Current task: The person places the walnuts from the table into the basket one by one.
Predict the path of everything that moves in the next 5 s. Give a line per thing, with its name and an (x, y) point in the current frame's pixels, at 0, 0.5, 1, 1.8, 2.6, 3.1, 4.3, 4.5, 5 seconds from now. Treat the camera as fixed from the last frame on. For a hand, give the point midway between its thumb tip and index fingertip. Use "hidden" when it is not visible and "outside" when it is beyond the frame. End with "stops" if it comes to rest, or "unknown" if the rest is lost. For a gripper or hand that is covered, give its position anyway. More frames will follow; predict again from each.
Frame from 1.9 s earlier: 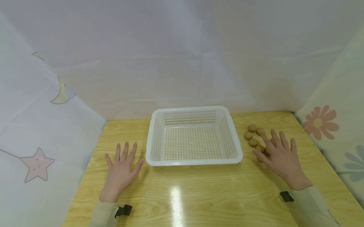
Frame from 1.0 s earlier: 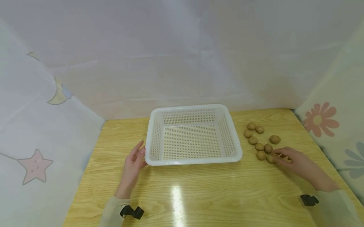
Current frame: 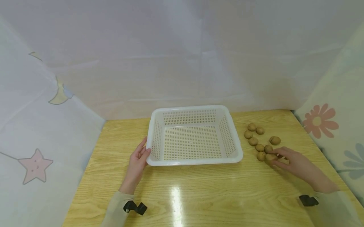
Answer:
brown walnut: (271, 158) (258, 145) (229, 130) (188, 118) (178, 129) (180, 131) stops
right hand: (276, 160) (262, 148) (232, 133) (190, 121) (179, 130) (180, 130) (229, 127) (241, 132) (267, 141)

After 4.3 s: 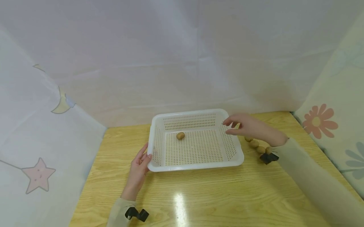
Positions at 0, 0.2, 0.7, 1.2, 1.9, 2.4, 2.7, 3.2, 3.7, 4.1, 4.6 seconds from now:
brown walnut: (269, 150) (269, 150) (269, 150) (269, 151) (269, 149) (258, 141) (245, 135) (212, 128) (190, 127) (192, 133) (191, 135)
right hand: (229, 130) (241, 134) (267, 143) (273, 150) (274, 150) (264, 143) (250, 136) (216, 130) (194, 128) (193, 133) (195, 132)

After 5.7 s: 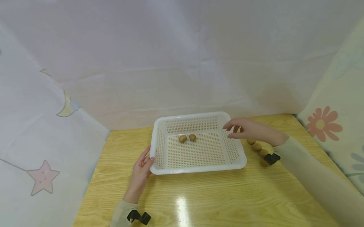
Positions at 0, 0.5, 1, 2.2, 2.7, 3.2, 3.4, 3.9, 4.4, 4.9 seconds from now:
brown walnut: (278, 145) (278, 145) (278, 145) (278, 146) (272, 141) (255, 135) (244, 134) (219, 129) (197, 128) (186, 139)
right hand: (230, 134) (259, 139) (281, 141) (283, 145) (277, 142) (259, 136) (249, 134) (224, 130) (200, 129) (190, 141)

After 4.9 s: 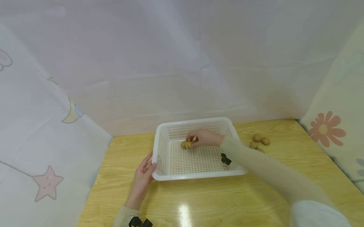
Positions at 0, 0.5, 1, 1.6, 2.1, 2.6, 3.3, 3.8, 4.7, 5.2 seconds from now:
brown walnut: (188, 144) (187, 154) stops
brown walnut: (268, 167) (268, 167) (268, 167) (268, 167) (268, 167) (268, 167) (268, 167) (268, 167) (260, 158) (242, 144)
right hand: (192, 146) (190, 156) (193, 148) (211, 140) (236, 143) (260, 153) (276, 167) (273, 168) (265, 159) (246, 145)

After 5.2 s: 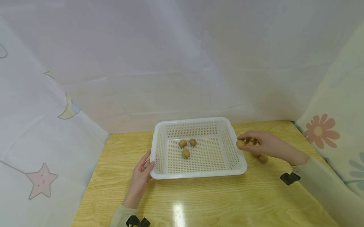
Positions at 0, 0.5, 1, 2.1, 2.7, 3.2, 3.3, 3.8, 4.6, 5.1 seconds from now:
brown walnut: (241, 144) (212, 137) (194, 143) (195, 153) stops
brown walnut: (263, 141) (263, 141) (263, 141) (263, 141) (263, 141) (263, 141) (263, 141) (263, 141) (263, 141) (255, 138)
right hand: (245, 145) (214, 140) (197, 145) (198, 143) (228, 135) (262, 137) (266, 137) (267, 140) (266, 141) (260, 138)

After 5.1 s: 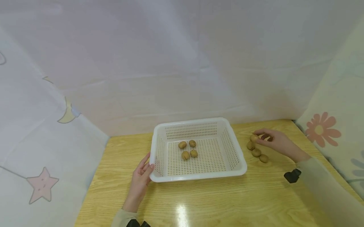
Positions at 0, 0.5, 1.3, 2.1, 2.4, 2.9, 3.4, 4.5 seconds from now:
brown walnut: (254, 138) (232, 129) (197, 130) (200, 142) stops
right hand: (259, 138) (235, 129) (200, 130) (201, 143) (202, 139) (212, 130) (244, 136) (268, 161)

